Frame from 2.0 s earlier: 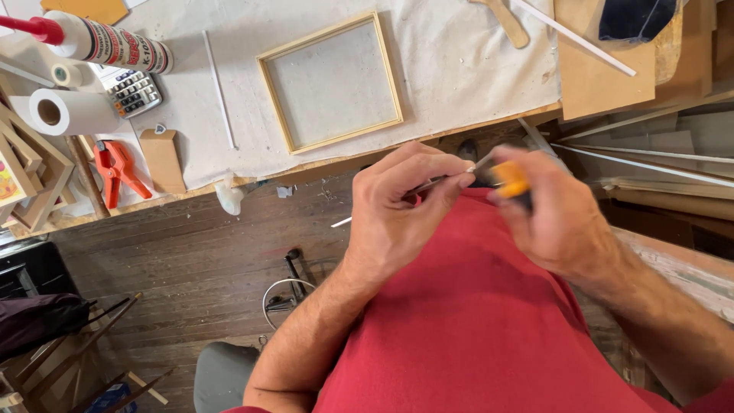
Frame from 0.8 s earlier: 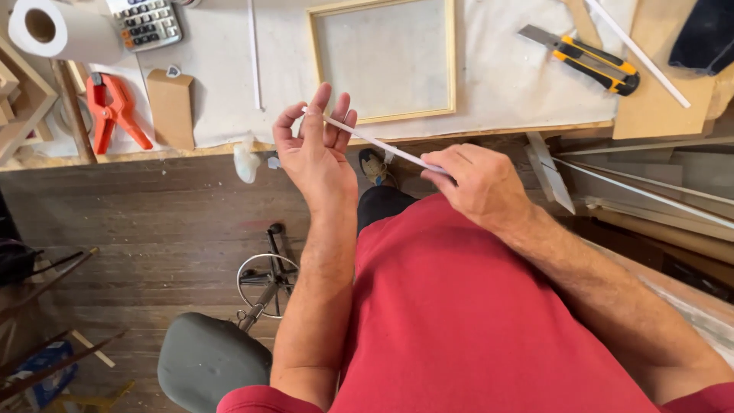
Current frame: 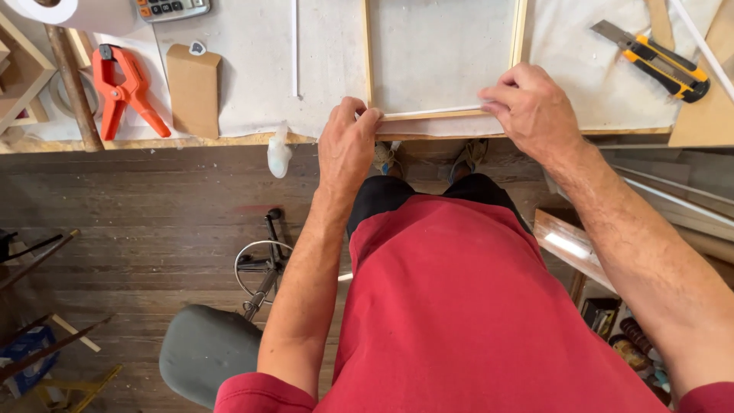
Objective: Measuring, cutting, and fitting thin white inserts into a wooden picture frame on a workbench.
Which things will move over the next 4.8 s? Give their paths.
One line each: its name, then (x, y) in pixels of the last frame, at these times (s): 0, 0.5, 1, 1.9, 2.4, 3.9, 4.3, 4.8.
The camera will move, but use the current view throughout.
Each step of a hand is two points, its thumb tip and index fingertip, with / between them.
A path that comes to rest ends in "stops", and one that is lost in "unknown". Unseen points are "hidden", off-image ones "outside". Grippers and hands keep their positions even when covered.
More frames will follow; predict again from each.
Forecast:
thin white insert strip: (430, 111) (437, 110) (445, 111) (455, 40) outside stops
thin white insert strip: (295, 39) (295, 39) (295, 39) (295, 39) outside (570, 167) (572, 162) (571, 161)
left hand: (368, 122)/(372, 119) (375, 118)/(374, 112) (422, 28)/outside (451, 122)/(444, 124) (297, 56)/(297, 44) (473, 180)/(472, 172) (460, 168)/(463, 159) (458, 168)/(458, 155)
right hand: (483, 108)/(485, 92) (501, 111)/(510, 107) (459, 143)/(458, 138) unknown

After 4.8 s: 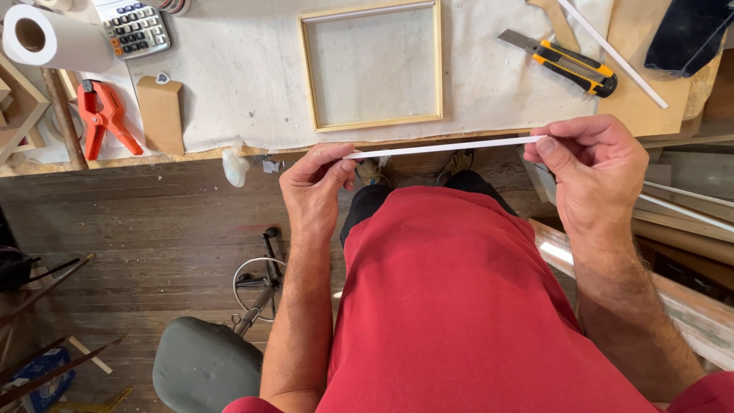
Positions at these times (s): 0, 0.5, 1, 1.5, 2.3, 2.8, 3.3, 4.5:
yellow and black utility knife: (560, 62) (560, 62) (550, 54) (530, 108) (488, 200) (482, 217) (484, 220) (540, 180)
thin white insert strip: (445, 147) (444, 163) (413, 186) (416, 182) (423, 194) (416, 200) (421, 198) (461, 157)
left hand: (353, 159)/(351, 148) (413, 181)/(385, 128) (449, 173)/(464, 158) (461, 169)/(469, 160) (478, 201)/(481, 196) (471, 216)/(480, 212) (470, 216)/(484, 215) (461, 164)/(466, 160)
right hand: (537, 138)/(555, 129) (510, 155)/(529, 147) (536, 71)/(562, 34) (516, 117)/(526, 87) (491, 199)/(488, 211) (496, 213)/(490, 211) (502, 214)/(495, 215) (532, 203)/(525, 165)

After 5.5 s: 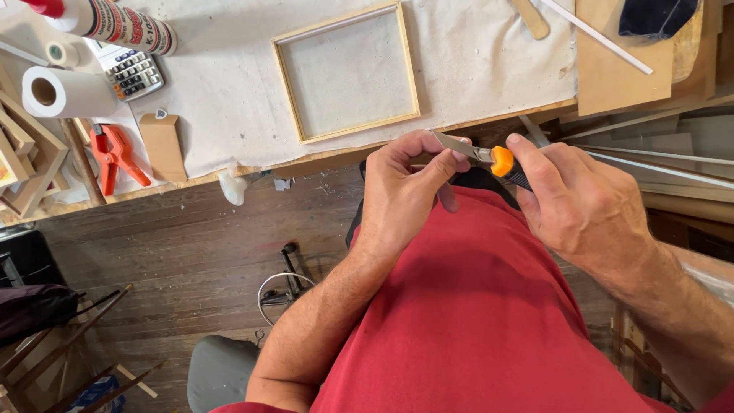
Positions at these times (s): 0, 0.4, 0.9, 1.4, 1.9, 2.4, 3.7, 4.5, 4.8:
yellow and black utility knife: (505, 164) (505, 165) (502, 169) (506, 174) (513, 173) (478, 181) (597, 106) (536, 184) (510, 186)
thin white insert strip: (418, 165) (416, 169) (406, 190) (409, 189) (419, 188) (421, 149) (477, 132) (432, 178) (442, 170)
left hand: (457, 151)/(458, 168) (458, 152)/(458, 170) (456, 156)/(451, 170) (463, 163)/(464, 171) (473, 161)/(473, 171) (423, 91)/(418, 72) (322, 134)/(298, 118) (497, 178)/(502, 164) (499, 185)/(502, 181)
right hand: (525, 173)/(516, 138) (521, 179)/(515, 140) (523, 185)/(513, 147) (513, 183)/(517, 146) (521, 188)/(525, 141) (456, 205)/(458, 178) (529, 142)/(565, 122) (540, 179)/(530, 158) (522, 189)/(509, 183)

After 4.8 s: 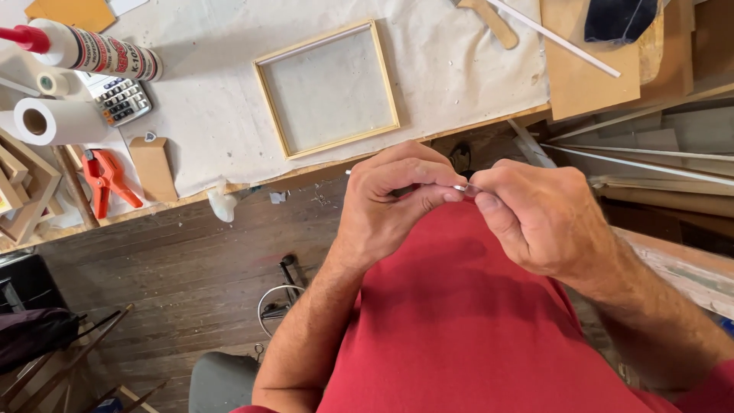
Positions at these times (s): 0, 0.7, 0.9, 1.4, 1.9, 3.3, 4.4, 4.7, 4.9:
yellow and black utility knife: (476, 192) (470, 197) (469, 197) (470, 200) (469, 198) (477, 160) (479, 168) stops
thin white insert strip: (406, 180) (399, 169) (397, 168) (399, 169) (400, 174) (428, 144) (393, 175) (393, 201) (394, 201)
left hand: (460, 192)/(463, 187) (453, 193)/(456, 190) (452, 193)/(456, 192) (453, 195)/(457, 195) (455, 197)/(457, 190) (427, 151)/(426, 165) (432, 162)/(429, 178) (433, 165)/(429, 179) (437, 166)/(432, 179)
right hand: (486, 194)/(475, 188) (473, 198)/(470, 194) (473, 198)/(476, 198) (473, 200)/(482, 202) (477, 201)/(483, 206) (475, 176)/(472, 133) (473, 184)/(474, 141) stops

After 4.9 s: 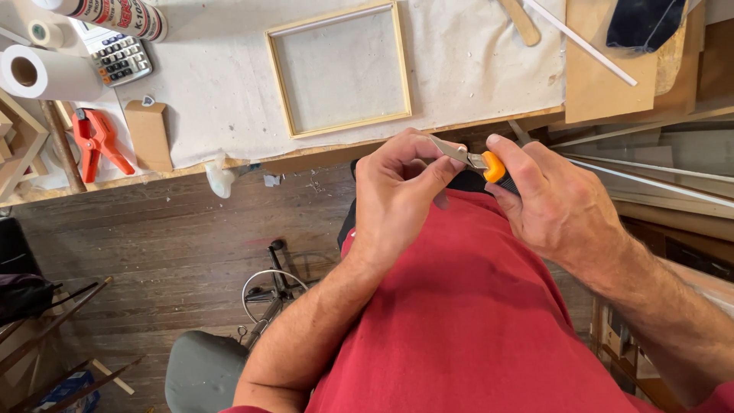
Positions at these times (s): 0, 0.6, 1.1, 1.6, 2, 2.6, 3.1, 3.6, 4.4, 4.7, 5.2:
yellow and black utility knife: (495, 168) (498, 172) (501, 172) (509, 98) (522, 78) stops
thin white insert strip: (331, 21) (331, 21) (331, 21) (331, 21) (331, 21) (331, 21) (331, 21) (331, 21) (331, 21) (331, 21) (346, 24)
thin white insert strip: (411, 190) (412, 192) (412, 191) (433, 140) (376, 126) (366, 127) (334, 126) (351, 128) (351, 128) (351, 128) (357, 130)
long thin white strip: (573, 38) (573, 38) (573, 38) (573, 38) (573, 38) (573, 38) (573, 38) (573, 38) (573, 38) (549, 22) (490, 34)
left hand: (458, 159)/(453, 171) (462, 164)/(456, 176) (467, 165)/(464, 175) (441, 141)/(443, 133) (307, 103)/(296, 103) (250, 158)/(239, 153) (292, 148)/(289, 134) (289, 139)/(290, 141) (296, 142)/(295, 145) (298, 150)/(291, 139) (312, 34)/(310, 15)
right hand: (486, 181)/(497, 140) (493, 183)/(500, 142) (496, 183)/(506, 140) (503, 121)/(518, 85) (406, 170)/(412, 139) (401, 114)/(411, 112) (373, 113)/(379, 108) (403, 127)/(407, 113) (409, 112)/(417, 105) (552, 38)/(564, 18) (517, 85)/(520, 79)

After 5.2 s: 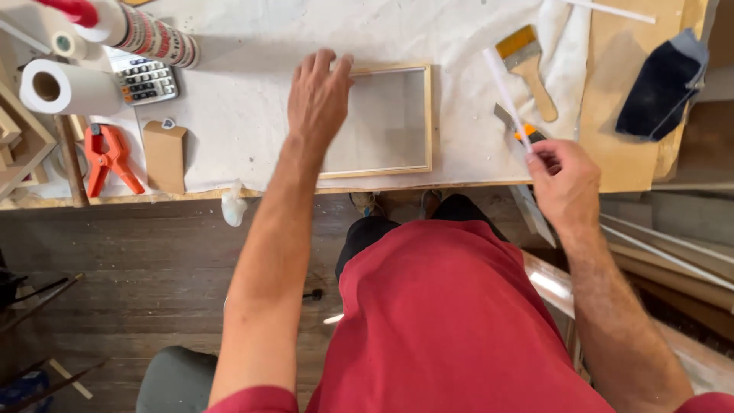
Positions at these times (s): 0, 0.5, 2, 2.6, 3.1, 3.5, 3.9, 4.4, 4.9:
yellow and black utility knife: (528, 134) (528, 134) (521, 133) (565, 169) (425, 196) (422, 192) (422, 192) (420, 190) (483, 211)
light wooden picture frame: (369, 119) (355, 102) stops
thin white insert strip: (374, 71) (308, 81) hidden hidden hidden hidden hidden hidden hidden
thin white insert strip: (373, 170) (397, 117) (399, 94) stops
long thin white strip: (509, 101) (492, 155) (416, 151) (417, 153) (419, 152) (419, 153) (419, 152) (419, 153) (496, 174)
left hand: (342, 80)/(344, 63) (298, 101)/(293, 103) (392, 157)/(390, 147) (402, 156)/(399, 155) (412, 162)/(400, 155) (409, 160)/(399, 155) (409, 158)/(399, 154) (405, 152)/(400, 155) (486, 172)/(481, 176)
right hand: (533, 155)/(536, 150) (516, 177)/(515, 169) (484, 126)/(494, 112) (539, 163)/(553, 154) (417, 199)/(428, 185) (416, 201)/(427, 186) (417, 201)/(428, 187) (417, 202)/(428, 191) (478, 218)/(494, 212)

